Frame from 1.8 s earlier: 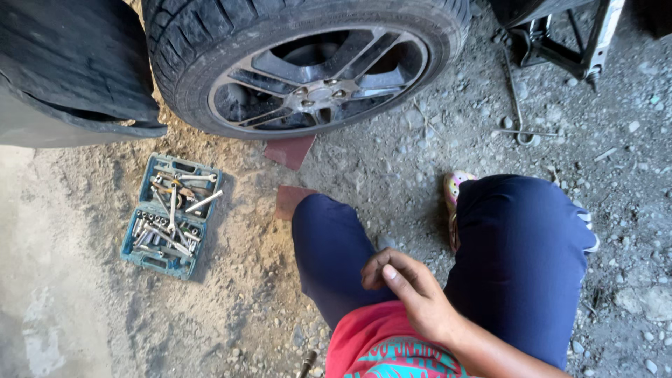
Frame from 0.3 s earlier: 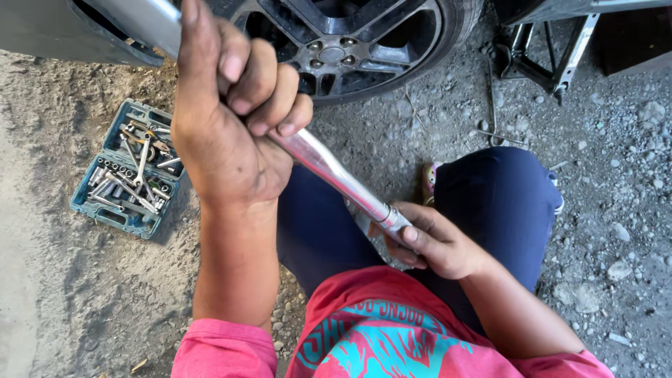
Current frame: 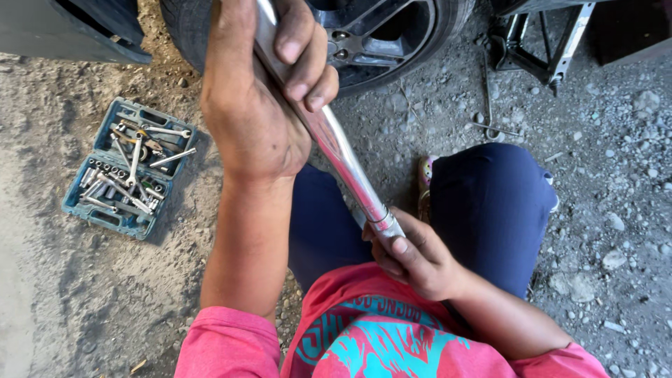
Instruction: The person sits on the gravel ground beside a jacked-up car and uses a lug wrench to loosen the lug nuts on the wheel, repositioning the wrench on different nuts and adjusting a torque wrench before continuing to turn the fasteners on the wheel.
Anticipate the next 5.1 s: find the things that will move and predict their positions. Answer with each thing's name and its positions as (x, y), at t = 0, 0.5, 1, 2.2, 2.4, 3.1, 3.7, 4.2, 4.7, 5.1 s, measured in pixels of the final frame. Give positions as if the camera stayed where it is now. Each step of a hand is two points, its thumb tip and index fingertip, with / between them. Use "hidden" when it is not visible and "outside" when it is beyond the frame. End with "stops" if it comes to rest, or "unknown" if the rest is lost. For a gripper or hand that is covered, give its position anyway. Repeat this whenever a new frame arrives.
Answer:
chrome torque wrench with socket extension: (304, 105) (332, 127) (339, 138) hidden hidden hidden hidden hidden hidden hidden
left hand: (229, 5)/(276, 38) (285, 53)/(309, 57) (289, 50)/(316, 82) (334, 159)/(345, 159) (324, 144)/(334, 146) (365, 160)/(361, 163) (366, 157)/(362, 162) (372, 155)/(368, 160) stops
right hand: (398, 241)/(371, 238) (385, 247)/(368, 236) (358, 225)/(350, 218) (385, 184)/(366, 165) (338, 139)/(327, 116) (386, 56)/(396, 7) (392, 111)/(388, 88) (396, 117)/(390, 94) (392, 129)/(387, 104) (388, 129)/(381, 104)

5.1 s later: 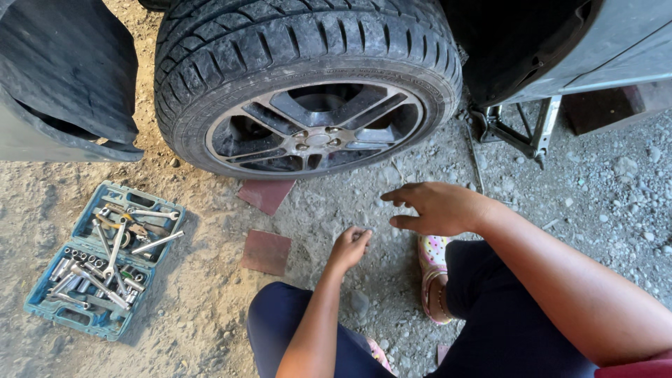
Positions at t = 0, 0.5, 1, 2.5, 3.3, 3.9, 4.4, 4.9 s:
chrome torque wrench with socket extension: hidden hidden hidden hidden hidden (583, 78) (631, 233) (456, 236)
left hand: (370, 232)/(367, 236) (370, 232)/(367, 235) (369, 232)/(366, 235) (383, 222)/(381, 225) (363, 215)/(360, 217) (344, 209)/(349, 215) (454, 218)/(460, 208) (262, 257)/(275, 251)
right hand: (392, 224)/(382, 195) (385, 230)/(373, 201) (380, 232)/(371, 204) (384, 241)/(371, 210) (369, 205)/(366, 175) (429, 97)/(397, 110) outside (570, 178)/(552, 233)

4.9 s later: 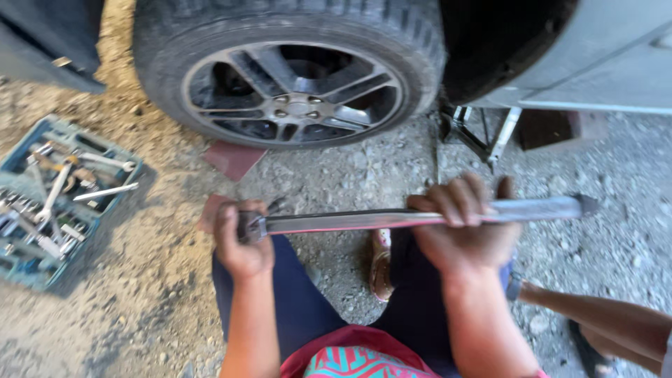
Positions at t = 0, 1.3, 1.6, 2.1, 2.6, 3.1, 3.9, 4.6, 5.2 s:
chrome torque wrench with socket extension: (415, 217) (457, 172) (443, 175) (426, 158) (443, 159) (458, 149) (444, 163) (434, 180) (429, 182)
left hand: (227, 214)/(240, 210) (303, 156)/(319, 152) (300, 155)/(317, 145) (314, 155)/(334, 144) (303, 149)/(327, 134) (309, 140)/(323, 138) (308, 145)/(317, 137) (337, 165)/(360, 172) (349, 163)/(366, 175)
right hand: (519, 173)/(497, 217) (528, 144)/(488, 182) (524, 140)/(486, 179) (409, 119)/(423, 159) (448, 121)/(453, 159) (527, 109)/(516, 136) (438, 169)/(453, 161) (442, 181)/(463, 171) (432, 185)/(452, 178)

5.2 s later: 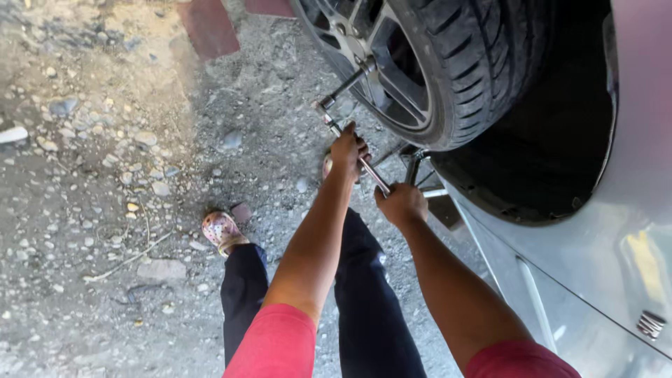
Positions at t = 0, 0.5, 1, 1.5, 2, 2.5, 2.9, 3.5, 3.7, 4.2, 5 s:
chrome torque wrench with socket extension: (378, 181) (374, 179) (368, 176) (368, 174) (369, 187) (375, 182) (381, 183) (357, 191) (366, 177) (376, 172) (371, 174)
left hand: (353, 117)/(353, 138) (349, 118)/(349, 137) (345, 115)/(351, 129) (306, 89)/(324, 103) (329, 78)/(320, 89) (326, 83)/(320, 94) (377, 82)/(368, 72) (351, 92)/(345, 95) (354, 78)/(351, 80) (359, 67)/(358, 70) (304, 103)/(329, 118)
right hand: (377, 190)/(390, 197) (369, 190)/(384, 195) (365, 190)/(382, 198) (370, 187)/(380, 194) (365, 201)/(378, 209) (378, 202)/(388, 206) (379, 203)/(394, 210) (357, 209)/(370, 215) (364, 196)/(380, 205) (376, 187)/(391, 195) (371, 187)/(385, 193)

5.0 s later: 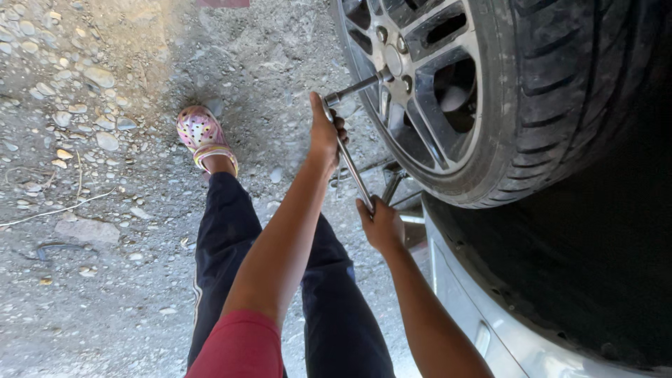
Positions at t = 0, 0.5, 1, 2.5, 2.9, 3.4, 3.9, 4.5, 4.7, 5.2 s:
chrome torque wrench with socket extension: (362, 191) (349, 178) (340, 161) (350, 182) (350, 183) (349, 177) (345, 170) (343, 167) stops
left hand: (312, 93)/(335, 117) (315, 91)/(333, 109) (320, 80)/(335, 96) (315, 86)/(336, 101) (313, 88)/(332, 107) (321, 87)/(332, 100) (320, 84)/(331, 97) (318, 82)/(330, 95) (318, 82)/(331, 97) (319, 81)/(331, 91)
right hand: (358, 203)/(370, 212) (342, 175)/(347, 189) (329, 162)/(342, 174) (339, 194)/(353, 204) (341, 186)/(349, 193) (337, 179)/(348, 186) (333, 171)/(341, 172) (330, 165)/(337, 163) (327, 163)/(336, 161) (322, 158)/(331, 151)

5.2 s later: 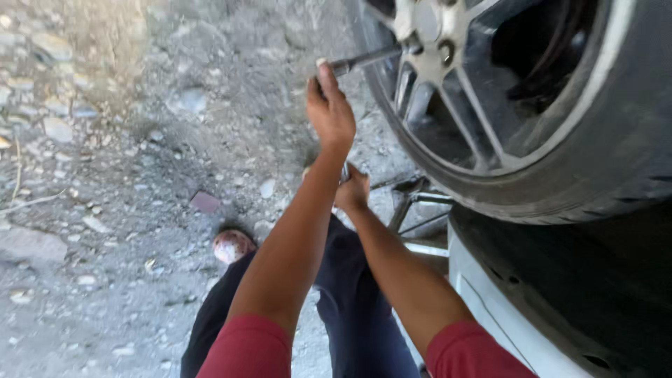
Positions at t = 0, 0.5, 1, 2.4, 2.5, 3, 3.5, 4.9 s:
chrome torque wrench with socket extension: (344, 170) (344, 171) (351, 192) (354, 173) (363, 163) (369, 184) (380, 184) (374, 183)
left hand: (323, 61)/(336, 81) (337, 42)/(313, 55) (407, 56)/(394, 48) (402, 18)/(387, 22) (403, 18)/(389, 23) (401, 22)/(386, 26) (405, 21)/(395, 16) (297, 17)/(339, 37)
right hand: (320, 165)/(333, 158) (333, 168)/(339, 177) (339, 200)/(345, 213) (347, 169)/(345, 193) (359, 144)/(355, 173) (365, 212)/(371, 228) (379, 210)/(391, 225) (367, 202)/(378, 219)

